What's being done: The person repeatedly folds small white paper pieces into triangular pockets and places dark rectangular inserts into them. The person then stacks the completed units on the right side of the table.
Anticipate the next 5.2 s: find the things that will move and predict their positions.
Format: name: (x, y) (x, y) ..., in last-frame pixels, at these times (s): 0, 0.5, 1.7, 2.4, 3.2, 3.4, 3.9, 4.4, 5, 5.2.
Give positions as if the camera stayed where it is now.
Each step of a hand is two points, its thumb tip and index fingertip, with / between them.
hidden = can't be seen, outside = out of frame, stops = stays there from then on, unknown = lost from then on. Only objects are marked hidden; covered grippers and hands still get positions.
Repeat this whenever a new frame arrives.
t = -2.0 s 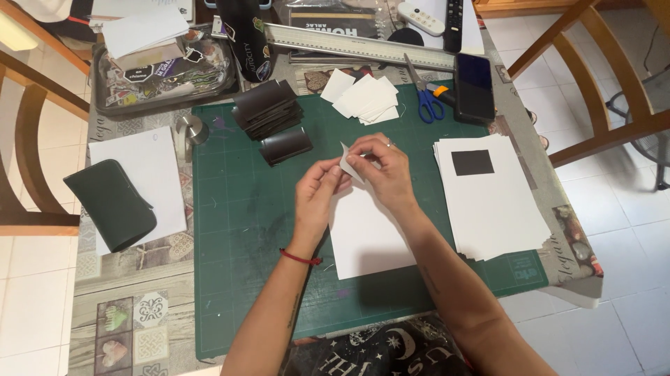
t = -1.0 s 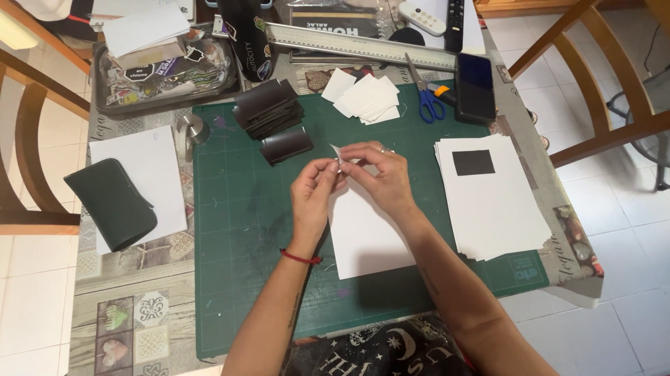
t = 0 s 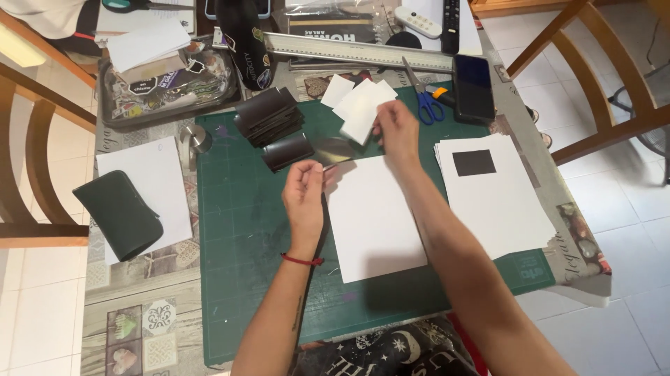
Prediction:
black rectangular magnet: (334, 153) (331, 156) (375, 162) (395, 162) (358, 179) stops
white backing paper: (361, 120) (360, 99) stops
left hand: (316, 167)/(319, 167) (311, 165)/(315, 167) (353, 228)/(351, 203) (341, 213)/(325, 195) (343, 222)/(322, 180) (344, 222)/(326, 183) (343, 222)/(326, 182) (342, 222)/(335, 186) stops
right hand: (381, 110)/(376, 113) (359, 153)/(356, 126) (391, 157)/(386, 155) (409, 159)/(402, 159) (376, 169)/(371, 173) (375, 169)/(370, 173) (374, 171)/(368, 173) (373, 172)/(368, 173) (368, 175)/(369, 169) (368, 176)/(369, 168)

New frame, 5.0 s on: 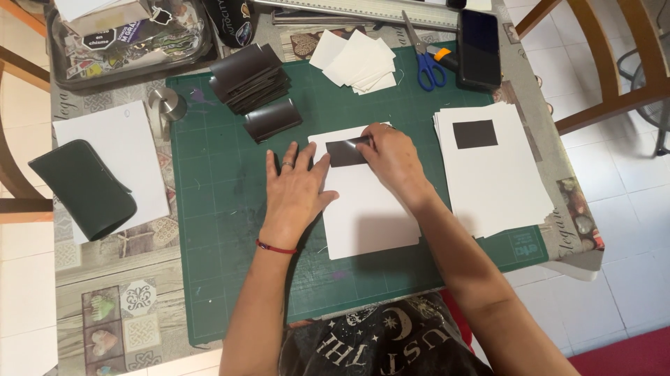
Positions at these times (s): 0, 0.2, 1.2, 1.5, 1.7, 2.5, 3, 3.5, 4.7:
black rectangular magnet: (350, 151) (349, 151) (348, 152) (348, 152) (347, 152) (347, 153) (349, 153) (358, 143) (478, 139)
white card sheet: (364, 190) (364, 190) (364, 190) (364, 190) (364, 190) (364, 190) (364, 189) (372, 185) (487, 169)
left hand: (336, 197)/(328, 159) (335, 197)/(328, 160) (337, 197)/(326, 159) (335, 197)/(326, 159) (334, 197)/(321, 154) (335, 198)/(328, 155) (338, 197)/(330, 158) (343, 201)/(322, 149) (329, 201)/(312, 155)
right hand: (363, 147)/(364, 140) (363, 147)/(365, 139) (373, 145)/(373, 128) (363, 152)/(360, 144) (370, 153)/(365, 141) (373, 158)/(367, 140) (387, 177)/(401, 157) (399, 166)/(408, 161) (518, 162)/(535, 162)

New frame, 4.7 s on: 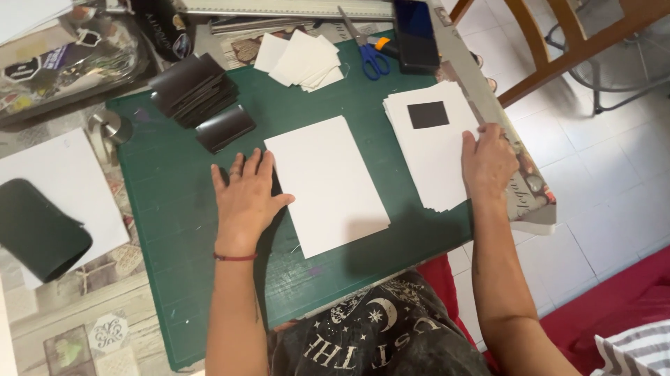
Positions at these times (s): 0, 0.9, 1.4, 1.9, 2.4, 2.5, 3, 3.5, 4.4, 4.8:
black rectangular magnet: (225, 126) (225, 126) (221, 131) (220, 129) (280, 139) (281, 139) (284, 128) stops
white backing paper: hidden hidden hidden hidden (278, 139) (280, 139) (282, 126) stops
left hand: (292, 198)/(268, 156) (290, 200)/(268, 165) (253, 174)/(242, 173) (254, 167)/(244, 173) (263, 144)/(264, 133) (271, 147)/(275, 135) (301, 168)/(277, 123) stops
right hand: (466, 134)/(481, 132) (342, 147)/(356, 116) (245, 135)/(228, 119) (236, 134)/(237, 130) (288, 130)/(293, 115) (279, 140)/(282, 133) (285, 135)/(284, 132) (288, 135)/(286, 130) (290, 129)/(289, 127) (289, 135)/(286, 125)

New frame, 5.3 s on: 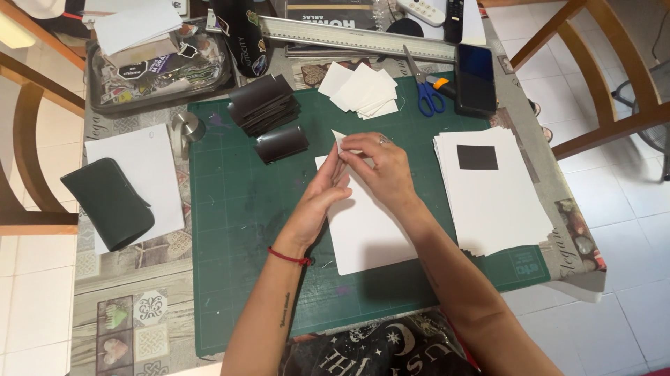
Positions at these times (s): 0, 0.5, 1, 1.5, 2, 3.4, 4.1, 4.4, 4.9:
black rectangular magnet: (341, 146) (341, 147) (336, 155) (322, 139) (331, 143) (358, 175) (395, 132) (389, 138) (359, 170)
white backing paper: (341, 145) (341, 144) (337, 154) (360, 93) stops
left hand: (351, 192)/(339, 143) (358, 195)/(338, 144) (333, 166)/(334, 160) (303, 154)/(306, 152) (305, 155)/(311, 158) (357, 224)/(352, 205) (362, 224)/(357, 200) stops
right hand: (344, 154)/(340, 146) (344, 154)/(345, 155) (342, 159)/(345, 162) (386, 88)/(384, 94) (357, 157)/(355, 136) (378, 166)/(375, 172) (415, 139)/(410, 140) (410, 141)/(405, 145) (384, 167)/(377, 170)

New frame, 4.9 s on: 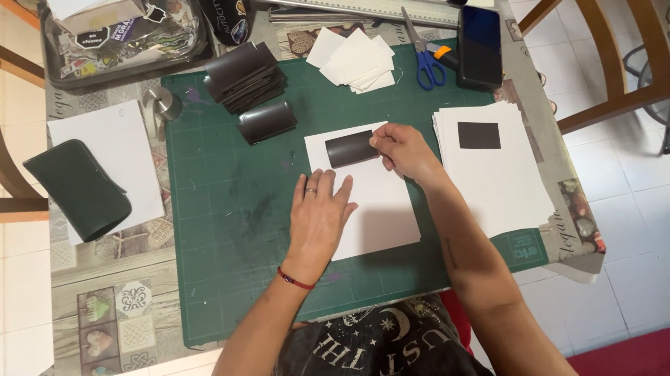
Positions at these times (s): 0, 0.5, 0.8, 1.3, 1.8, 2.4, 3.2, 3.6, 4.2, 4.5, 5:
black rectangular magnet: (352, 148) (349, 150) (349, 150) (349, 151) (347, 151) (348, 151) (347, 151) (348, 151) (339, 154) (346, 151) (348, 151)
right hand: (379, 144)/(371, 147) (376, 146)/(369, 150) (377, 146)/(370, 150) (375, 146)/(369, 150) (373, 146)/(369, 151) (372, 148)/(373, 151) (368, 145)/(379, 136) (366, 135)/(383, 136) (323, 142)/(344, 117) (332, 162)/(364, 116) (368, 137)/(389, 104)

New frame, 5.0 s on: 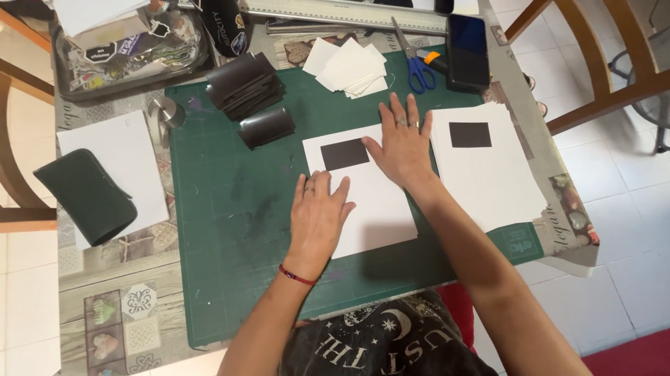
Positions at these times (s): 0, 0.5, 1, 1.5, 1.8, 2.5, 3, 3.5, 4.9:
black rectangular magnet: (344, 154) (346, 153) (359, 145) (475, 133) (469, 137) stops
white card sheet: (360, 190) (361, 190) (375, 180) (485, 167) stops
black rectangular magnet: (266, 127) (266, 127) (266, 127) (266, 127) (266, 127) (262, 131) (295, 122) (319, 152) (332, 138)
left hand: (354, 205)/(347, 182) (353, 207)/(346, 182) (358, 205)/(353, 178) (354, 196)/(341, 171) (348, 196)/(336, 171) (361, 213)/(351, 212) (339, 186)/(337, 188) (305, 164)/(308, 154) (339, 165)/(328, 131)
right hand: (363, 139)/(383, 108) (372, 143)/(372, 126) (407, 151)/(403, 143) (516, 136)/(518, 130) (502, 142)/(525, 129) (285, 135)/(271, 121) (308, 125)/(303, 117) (325, 152)/(331, 128) (336, 143)/(335, 139)

